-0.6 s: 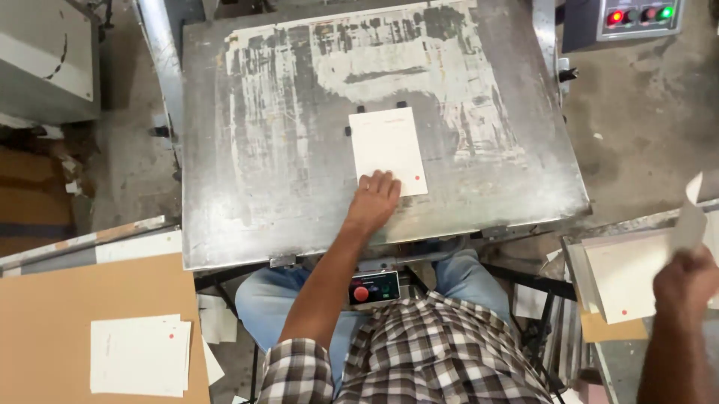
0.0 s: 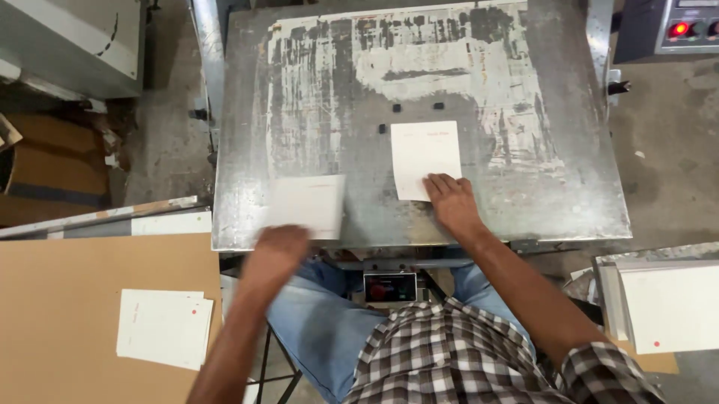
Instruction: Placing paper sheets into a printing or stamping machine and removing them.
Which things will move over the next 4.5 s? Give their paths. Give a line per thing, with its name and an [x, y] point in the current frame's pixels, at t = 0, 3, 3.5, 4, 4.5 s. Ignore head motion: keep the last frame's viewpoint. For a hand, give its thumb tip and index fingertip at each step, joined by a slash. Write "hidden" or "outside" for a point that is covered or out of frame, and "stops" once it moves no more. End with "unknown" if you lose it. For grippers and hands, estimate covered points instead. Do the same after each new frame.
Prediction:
white printed paper sheet: [307, 206] hidden [176, 338] stops
white printed paper sheet: [426, 159] hidden [432, 42] [427, 156] [365, 206]
white printed paper sheet: [674, 309] [693, 299] [695, 298] outside [439, 173]
right hand: [440, 199]/[429, 179] [623, 312]/[644, 293] [642, 311]/[642, 306] outside [456, 209]/[444, 191]

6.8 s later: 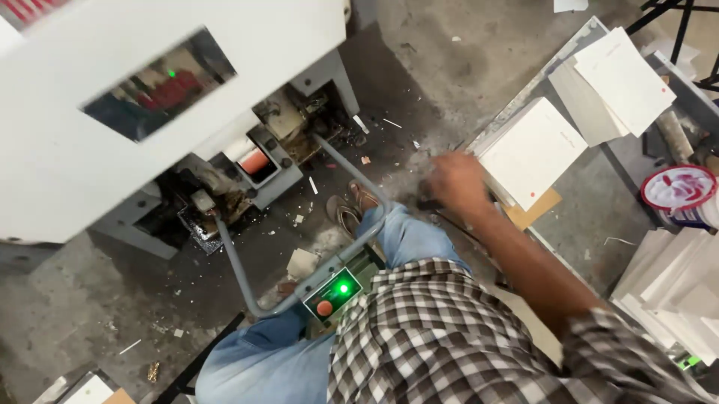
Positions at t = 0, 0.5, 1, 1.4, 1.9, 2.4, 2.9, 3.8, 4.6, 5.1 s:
white printed paper sheet: hidden hidden hidden [214, 140] [253, 179] [159, 317] outside outside stops
white printed paper sheet: [531, 151] [525, 145] [523, 145] [554, 140] [526, 77] [284, 177] [263, 171] [281, 171] hidden hidden
white printed paper sheet: hidden hidden hidden hidden [512, 162] [512, 162] [512, 162] [512, 162] [512, 162] [519, 137]
right hand: [432, 178]/[433, 162] [496, 185]/[505, 160] [503, 186]/[508, 166] [544, 173]/[540, 168] [543, 91]/[545, 106] [316, 204]/[295, 193] [300, 193]/[274, 185] [289, 204]/[280, 165] [375, 177]/[373, 160] [493, 177]/[508, 146]

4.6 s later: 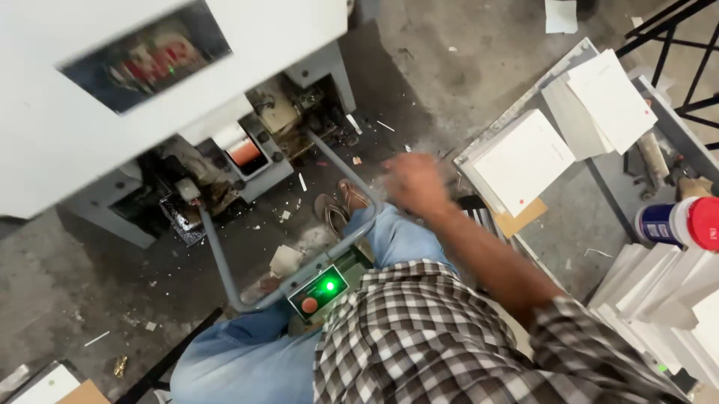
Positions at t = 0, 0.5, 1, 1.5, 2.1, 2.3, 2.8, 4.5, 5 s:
white printed paper sheet: hidden hidden hidden [236, 181] [223, 214] [85, 298] outside hidden hidden
white printed paper sheet: [524, 160] [527, 157] [517, 170] [546, 166] [403, 96] [296, 180] [251, 176] hidden hidden
right hand: [387, 183]/[386, 167] [496, 194]/[512, 165] [499, 203]/[501, 177] [532, 195]/[530, 185] [441, 136]/[435, 124] [344, 199]/[325, 183] [310, 196]/[283, 186] [449, 181]/[458, 161] [506, 196]/[515, 166]

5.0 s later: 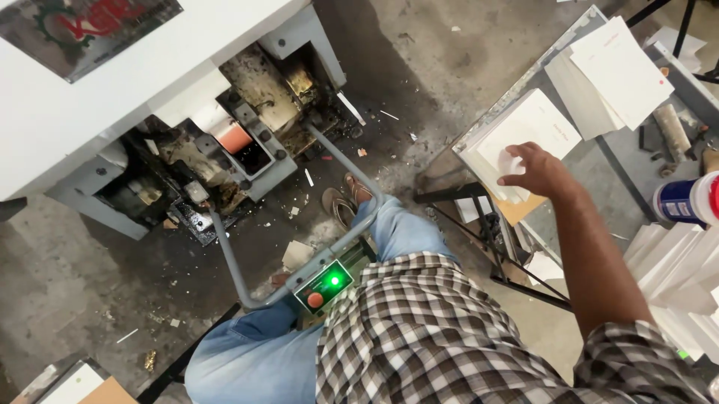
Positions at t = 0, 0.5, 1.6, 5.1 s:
white printed paper sheet: [527, 144] [522, 150] [332, 89] hidden
right hand: [498, 184]/[508, 152] [501, 188]/[503, 160] [377, 132]/[367, 117] [503, 191]/[506, 163]

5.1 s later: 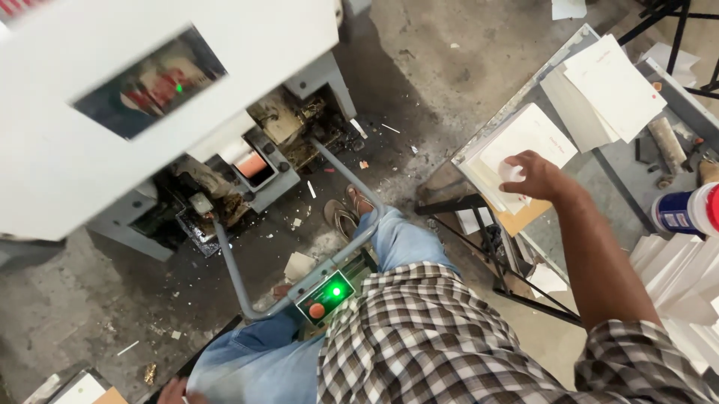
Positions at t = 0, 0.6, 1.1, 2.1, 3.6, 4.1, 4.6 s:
white printed paper sheet: hidden [213, 179] [189, 233] outside outside stops
white printed paper sheet: [524, 154] [573, 119] [303, 128] [253, 173] hidden hidden hidden
white printed paper sheet: hidden [509, 178] [509, 178] [509, 178] [509, 178] [521, 147] [525, 148]
right hand: [500, 191]/[504, 163] [526, 130]/[528, 118] [365, 155]/[345, 143] [308, 199]/[291, 184] [330, 177]/[324, 166] [482, 186]/[508, 152] [502, 186]/[511, 163]

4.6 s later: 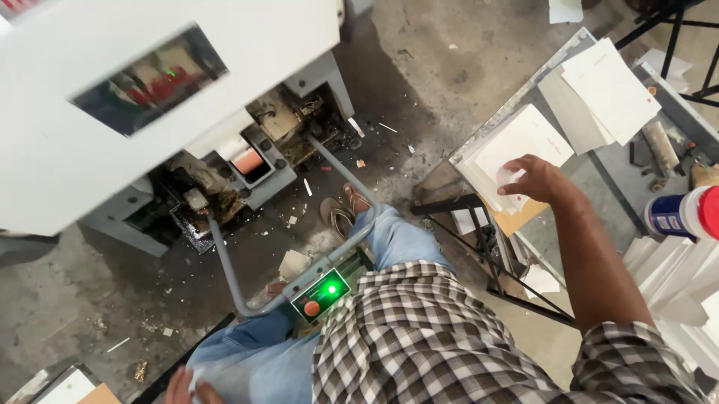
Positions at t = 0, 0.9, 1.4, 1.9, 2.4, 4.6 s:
white printed paper sheet: hidden [230, 205] outside outside outside hidden
white printed paper sheet: [521, 154] [527, 122] [261, 194] [245, 187] [263, 184] hidden
white printed paper sheet: hidden [492, 198] [492, 198] [492, 198] hidden [516, 158]
right hand: [500, 192]/[507, 169] [547, 149]/[546, 151] [328, 207]/[302, 195] [316, 196]/[291, 188] [311, 196]/[297, 168] [497, 197]/[501, 174]

